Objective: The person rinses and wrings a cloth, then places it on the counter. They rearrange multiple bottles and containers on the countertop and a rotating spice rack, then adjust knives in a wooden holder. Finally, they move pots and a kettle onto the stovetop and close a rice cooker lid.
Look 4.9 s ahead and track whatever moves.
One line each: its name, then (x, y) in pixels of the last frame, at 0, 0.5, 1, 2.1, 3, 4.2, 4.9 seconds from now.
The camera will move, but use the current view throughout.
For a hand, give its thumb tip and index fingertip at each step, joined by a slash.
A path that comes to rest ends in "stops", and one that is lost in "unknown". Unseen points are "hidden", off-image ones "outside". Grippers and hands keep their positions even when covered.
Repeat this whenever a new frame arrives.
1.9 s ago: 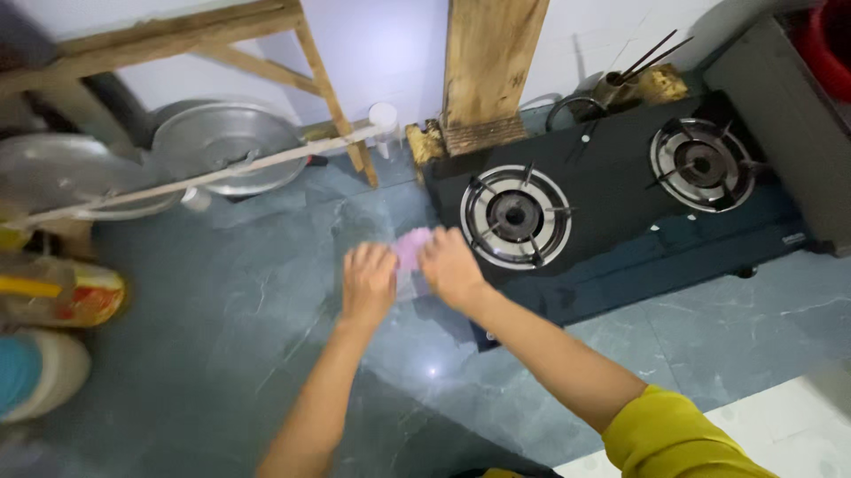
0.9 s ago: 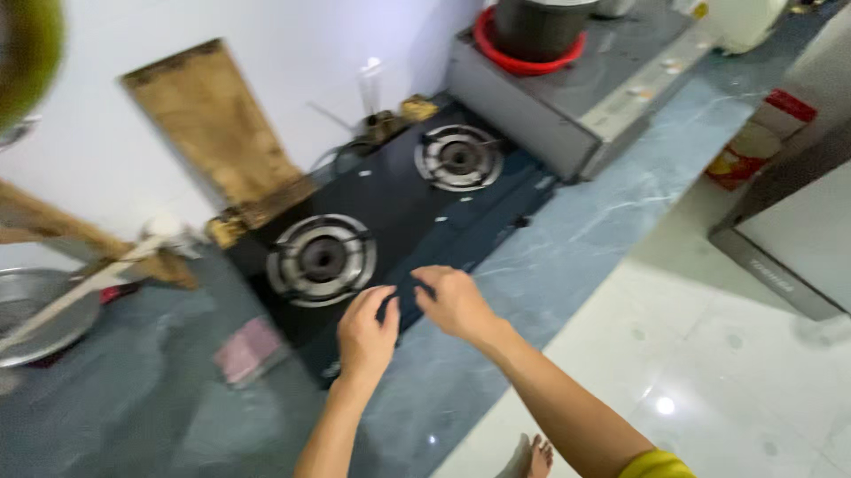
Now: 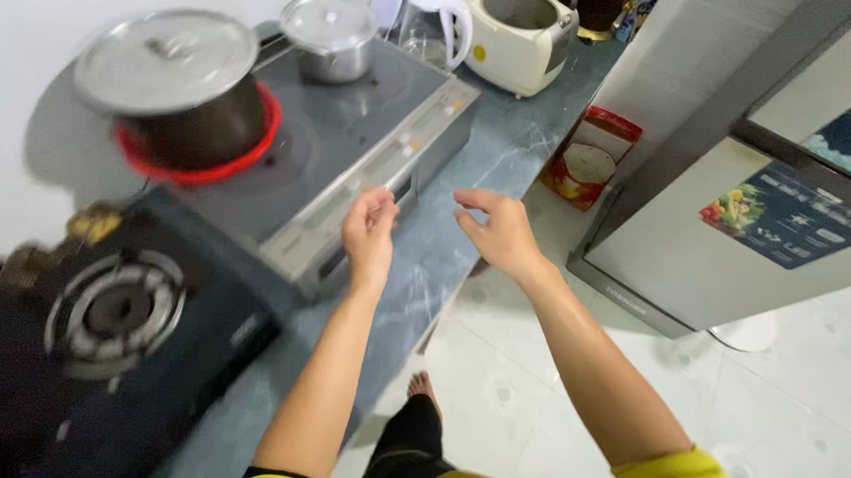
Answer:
small silver pot with lid: (330, 37) (330, 37) (308, 43) (310, 96) outside outside outside
left hand: (391, 208)/(390, 200) (330, 92)/(298, 98) (280, 93)/(284, 101) (271, 153)/(257, 161) outside outside outside
right hand: (461, 214)/(461, 194) (391, 114)/(385, 95) (327, 32)/(326, 6) (314, 53)/(309, 45) outside outside outside

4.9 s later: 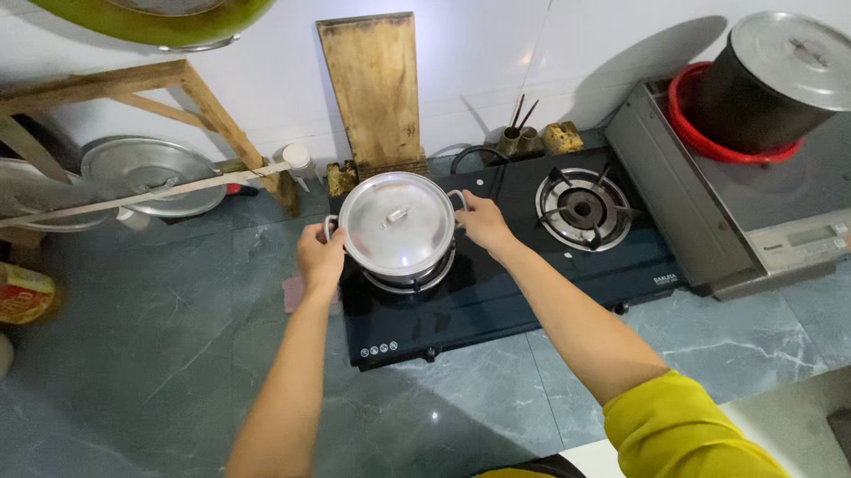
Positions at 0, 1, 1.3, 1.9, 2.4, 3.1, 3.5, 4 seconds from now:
large dark lidded pot in red basket: (769, 86) (769, 86) (769, 86) (769, 86) (730, 85) (719, 88) (717, 91) (654, 116)
left hand: (341, 229)/(327, 227) (832, 299)/(825, 287) (833, 244)/(824, 231) (678, 97)/(651, 92) (652, 95)/(640, 94) (674, 95)/(655, 94) (665, 89)/(638, 99) (610, 136)/(601, 137)
right hand: (457, 214)/(461, 191) outside outside (828, 103)/(826, 89) (727, 64)/(733, 58) (768, 56)/(759, 45) (772, 45)/(754, 70) (702, 119)/(697, 124)

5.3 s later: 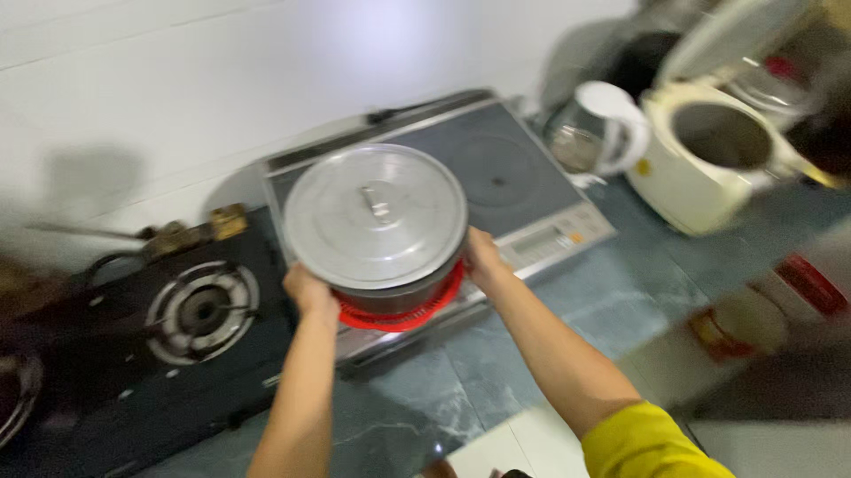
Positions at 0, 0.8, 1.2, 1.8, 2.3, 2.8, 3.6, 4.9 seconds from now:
large dark lidded pot in red basket: (379, 231) (562, 282) (449, 281) (170, 283) (168, 287) (198, 284) (209, 275) (230, 270)
left hand: (308, 250)/(315, 247) (478, 275)/(481, 268) (365, 295)/(375, 288) (76, 322)/(96, 313) (98, 328)/(116, 323) (129, 313)/(143, 309) (142, 307)/(156, 303) (603, 309)/(600, 303)
right hand: (462, 221)/(453, 234) (674, 308)/(654, 318) (548, 294)/(535, 303) (272, 266)/(268, 277) (248, 257)/(253, 271) (288, 259)/(281, 270) (284, 249)/(283, 264) (657, 311)/(638, 303)

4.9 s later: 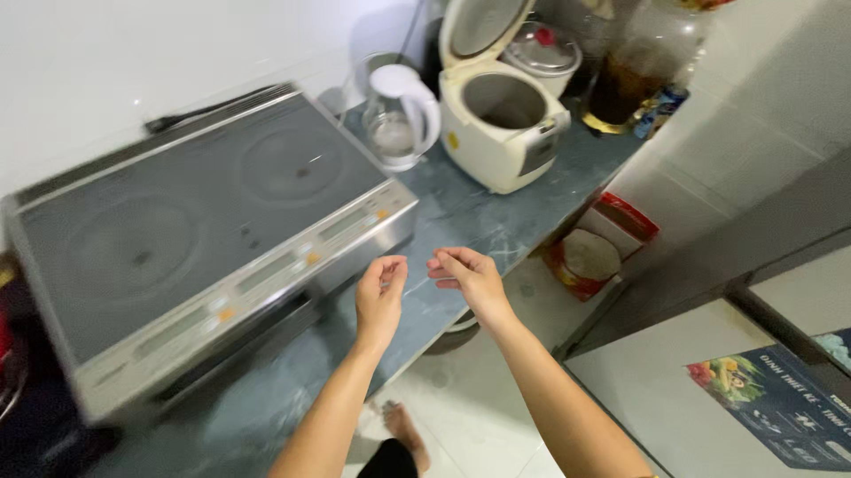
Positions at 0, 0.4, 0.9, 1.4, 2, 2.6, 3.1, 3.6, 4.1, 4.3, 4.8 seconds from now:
glass electric kettle with white lid and cord: (399, 114) (399, 114) (399, 114) (381, 126) (392, 136) stops
left hand: (402, 267)/(404, 262) (437, 194)/(418, 178) (406, 146)/(390, 144) (372, 146)/(350, 162) (403, 132)/(354, 121) (324, 138)/(313, 141) (294, 129)/(292, 130) (317, 143)/(324, 149) (385, 200)/(386, 207) (403, 205)/(402, 211) (393, 195)/(349, 200)
right hand: (445, 256)/(436, 255) (494, 200)/(491, 196) (421, 140)/(430, 120) (395, 161)/(396, 158) (411, 155)/(410, 158) (320, 164)/(308, 147) (307, 63)/(304, 62) (444, 129)/(424, 135) (448, 142)/(445, 144) (420, 132)/(417, 130) (388, 130)/(386, 133)

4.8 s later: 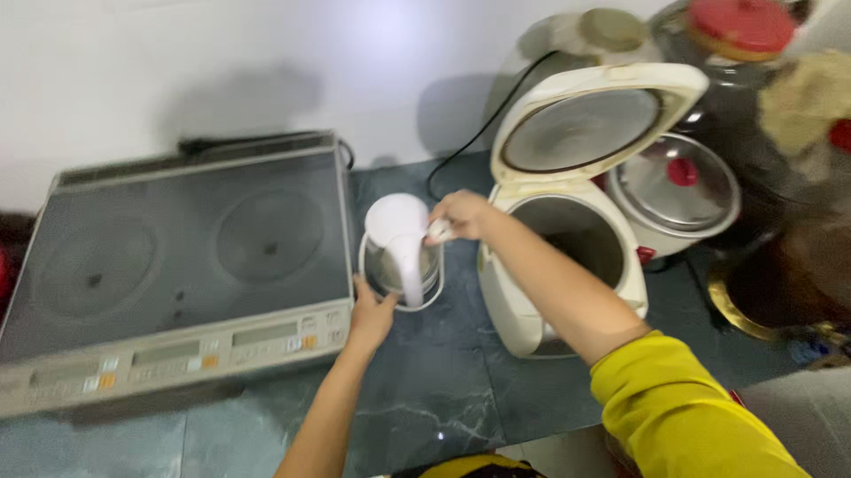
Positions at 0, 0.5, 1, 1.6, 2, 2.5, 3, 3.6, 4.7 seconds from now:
glass electric kettle with white lid and cord: (400, 247) (403, 247) (397, 252) (395, 261) (399, 253) (406, 256) (414, 267) (425, 283) (426, 299)
left hand: (396, 293)/(353, 274) (406, 305)/(392, 297) (390, 296)/(370, 278) (366, 260)/(352, 225) (395, 251)/(348, 224) (401, 247)/(370, 219) (372, 245)/(366, 240) (385, 260)/(386, 265) (376, 297)/(370, 294)
right hand: (426, 218)/(425, 218) (387, 179)/(398, 180) (362, 251)/(358, 236) (364, 233)/(360, 215) (432, 222)/(426, 249) (445, 237)/(425, 249) (458, 259)/(445, 269) (472, 271)/(456, 277) (470, 284)/(458, 283)

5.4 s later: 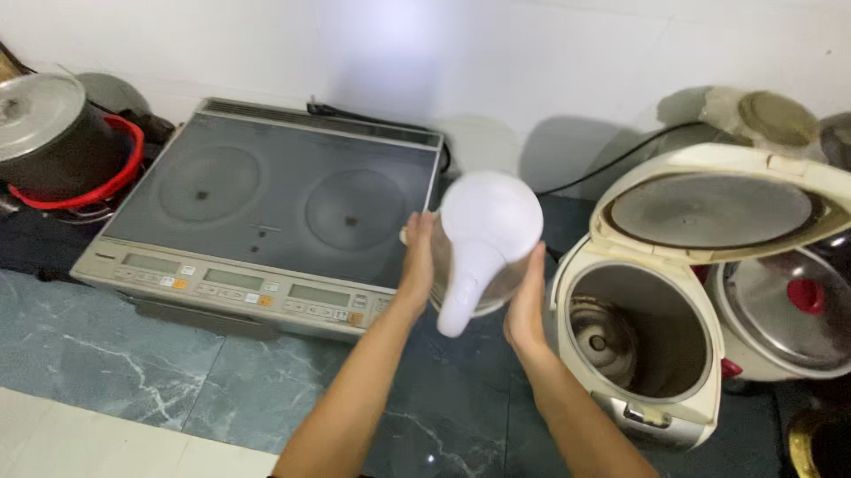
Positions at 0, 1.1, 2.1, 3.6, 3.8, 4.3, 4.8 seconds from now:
glass electric kettle with white lid and cord: (484, 243) (199, 144) (138, 127) hidden hidden hidden hidden
cream rice cooker with hinged lid: (636, 341) (636, 341) (636, 341) (581, 342) (585, 346) (592, 332) (597, 335)
left hand: (423, 219)/(415, 215) (144, 122)/(179, 136) (168, 138)/(132, 104) (633, 204)/(623, 183) (610, 317)/(610, 283) (580, 376)/(559, 326) (582, 370)/(549, 321)
right hand: (544, 251)/(521, 236) (257, 139)/(275, 153) (290, 153)/(333, 157) outside/(828, 236) (805, 329)/(789, 341) (708, 392)/(735, 386) (695, 395)/(700, 389)

